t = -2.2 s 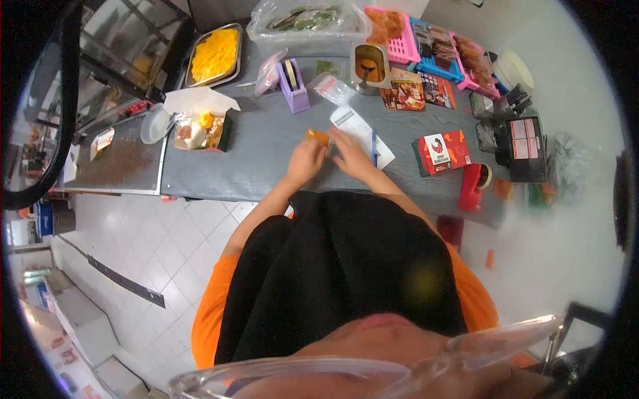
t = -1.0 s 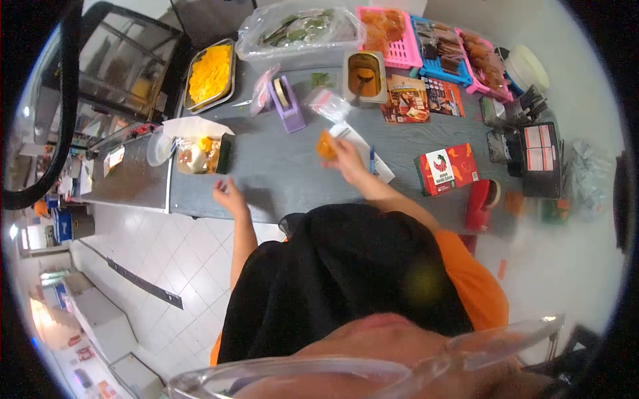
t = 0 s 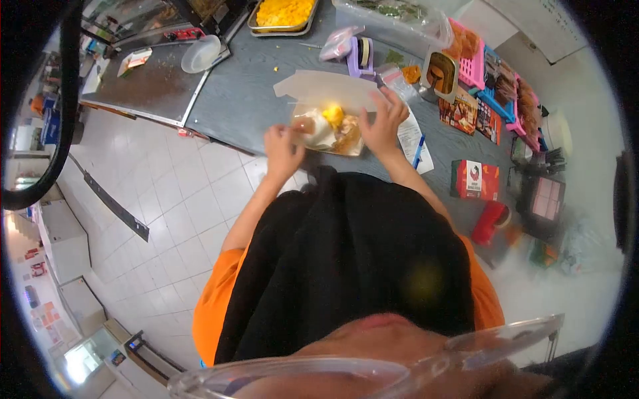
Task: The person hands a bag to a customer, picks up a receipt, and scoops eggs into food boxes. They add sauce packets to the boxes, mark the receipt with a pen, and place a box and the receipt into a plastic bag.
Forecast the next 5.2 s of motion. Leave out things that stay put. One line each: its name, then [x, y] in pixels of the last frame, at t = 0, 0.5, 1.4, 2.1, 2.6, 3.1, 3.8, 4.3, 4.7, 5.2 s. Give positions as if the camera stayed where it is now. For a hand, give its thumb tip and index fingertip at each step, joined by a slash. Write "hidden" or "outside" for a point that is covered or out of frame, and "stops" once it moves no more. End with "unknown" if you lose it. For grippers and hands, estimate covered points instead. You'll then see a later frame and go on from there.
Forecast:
white paper receipt: [413, 140] [413, 140] [413, 140] [413, 140] [413, 140] [413, 140] [413, 140] [413, 140] [404, 131] [365, 112]
left hand: [298, 142]/[287, 124] [285, 133]/[288, 137] [287, 119]/[287, 95] [305, 133]/[296, 108] [315, 145]/[320, 116] [322, 153]/[318, 122] [340, 146]/[325, 121] [342, 139]/[328, 115] [348, 145]/[329, 120] [328, 130]/[320, 114]
right hand: [369, 108]/[378, 89] [320, 131]/[314, 123] [370, 132]/[368, 107] [360, 127]/[361, 106] [349, 147]/[345, 117] [357, 138]/[343, 127] [369, 84]/[371, 85] [365, 77]/[381, 67] [407, 129]/[420, 103] [368, 113]/[403, 83]

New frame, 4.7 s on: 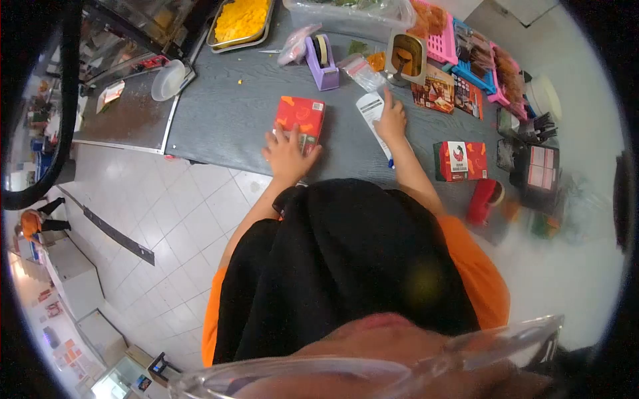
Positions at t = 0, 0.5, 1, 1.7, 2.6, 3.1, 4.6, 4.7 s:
red food box with rice and egg: [299, 124] [300, 136] [299, 137] [300, 137] [301, 136] [451, 164] [495, 169] [495, 169]
white paper receipt: [377, 122] [327, 113] [308, 131] [309, 132] [309, 133] [448, 169] [498, 167] [498, 167]
left hand: [317, 148]/[294, 126] [291, 138]/[282, 123] [301, 143]/[296, 126] [305, 145]/[297, 127] [296, 149]/[286, 131] [440, 159]/[450, 139] [468, 166]/[458, 157] [450, 162]/[443, 145]
right hand: [379, 120]/[388, 90] [326, 114]/[358, 76] [320, 127]/[326, 97] [323, 139]/[333, 112] [321, 136]/[329, 137] [450, 190]/[448, 180] [510, 238]/[506, 241] [514, 242]/[510, 244]

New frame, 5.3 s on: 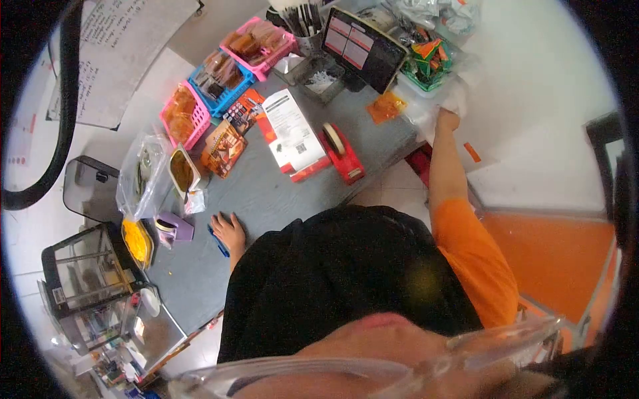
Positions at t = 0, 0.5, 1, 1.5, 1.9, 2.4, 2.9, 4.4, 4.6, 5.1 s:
clear plastic bag: hidden hidden hidden [443, 102] [435, 113] [453, 113] [268, 182] [205, 242] [208, 234] [204, 223]
right hand: [441, 104]/[445, 111] [443, 100]/[443, 103] [444, 103]/[442, 107] [437, 109]/[444, 114] [450, 98]/[450, 103] [485, 77]/[492, 78] [263, 235]/[251, 229] [238, 228]/[240, 225] [232, 231]/[234, 233] [230, 225]/[228, 221]

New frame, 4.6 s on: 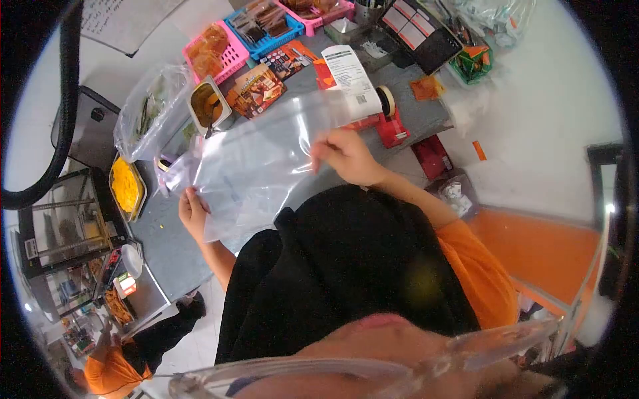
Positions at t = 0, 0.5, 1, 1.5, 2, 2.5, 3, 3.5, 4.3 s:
clear plastic bag: [258, 165] [254, 151] [259, 152] [298, 144] [301, 140] [300, 157] [305, 166] [291, 187] [299, 179]
left hand: [185, 189]/[196, 190] [189, 162]/[196, 168] [185, 171]/[179, 174] [268, 162]/[273, 158] [227, 187]/[214, 191] [228, 182]/[226, 175] [239, 213]/[243, 206] [250, 224]/[253, 216] [277, 126]/[262, 114]
right hand: [312, 155]/[309, 160] [311, 147]/[300, 146] [314, 167]/[310, 169] [308, 145]/[296, 148] [358, 132]/[368, 108] [368, 113]/[358, 115] [372, 121]/[360, 112] [359, 145]/[343, 141] [334, 159]/[334, 152]

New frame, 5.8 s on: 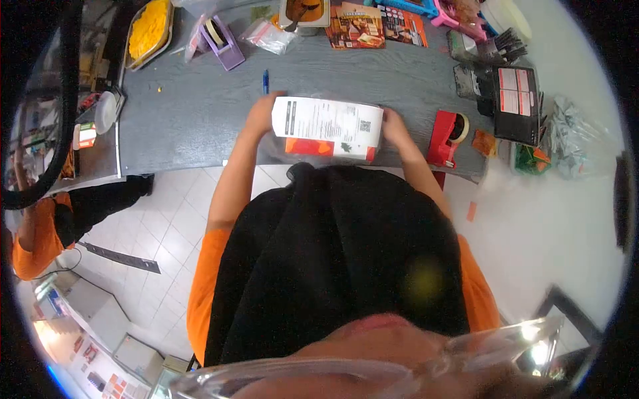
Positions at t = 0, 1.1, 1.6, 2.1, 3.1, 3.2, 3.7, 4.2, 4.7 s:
red food box with rice and egg: [326, 131] [332, 129] [332, 129] [332, 129] [332, 129] [332, 129] [332, 129] [329, 134] [358, 181]
white paper receipt: [326, 121] [333, 122] [333, 122] [333, 122] [333, 122] [333, 122] [333, 122] [330, 126] [360, 180]
clear plastic bag: [321, 140] [333, 124] [330, 129] [331, 128] [329, 125] [326, 136] [333, 143] [335, 144] [358, 187]
left hand: [284, 96]/[281, 93] [278, 154]/[262, 143] [285, 167]/[266, 163] [288, 168]/[270, 166] [311, 189]/[316, 192] [306, 189]/[308, 186] [287, 139]/[269, 137] [246, 116]/[250, 108] [323, 202]/[327, 112]
right hand: [375, 113]/[374, 109] [488, 79]/[488, 76] [469, 39]/[472, 38] [480, 32]/[477, 31] [337, 181]/[332, 177] [316, 184]/[316, 183] [388, 150]/[400, 140] [423, 121]/[414, 118] [394, 120]/[389, 117]

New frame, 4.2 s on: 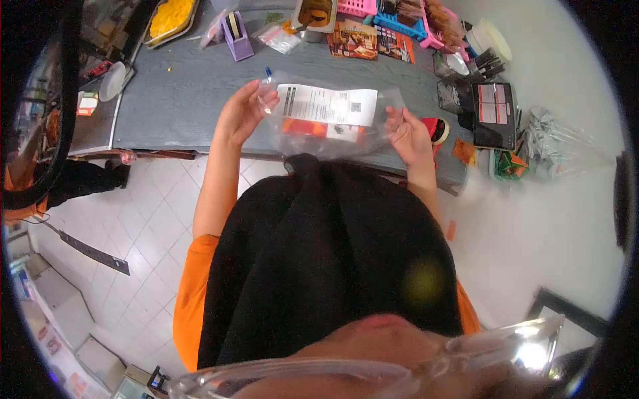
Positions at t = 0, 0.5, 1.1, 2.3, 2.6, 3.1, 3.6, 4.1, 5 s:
red food box with rice and egg: [324, 113] [354, 122] [345, 110] [379, 113] stops
white paper receipt: [326, 105] [357, 114] [351, 106] [383, 108] stops
clear plastic bag: [329, 120] [356, 118] [347, 108] [380, 107] [379, 109] [392, 117] [385, 115] [387, 116] [381, 105]
left hand: [254, 85]/[258, 80] [335, 84]/[339, 45] [347, 101]/[342, 95] [376, 101]/[371, 96] [376, 111]/[372, 101] [378, 120]/[386, 111] [370, 120]/[379, 109] [371, 115]/[382, 108] [375, 98]/[374, 95]
right hand: [407, 108]/[400, 105] [385, 74]/[381, 75] [333, 146]/[329, 119] [445, 87]/[443, 87] [449, 84]/[448, 84] [392, 86]/[390, 84] [398, 112]/[402, 98] [399, 120]/[400, 114] [380, 116]/[381, 109]

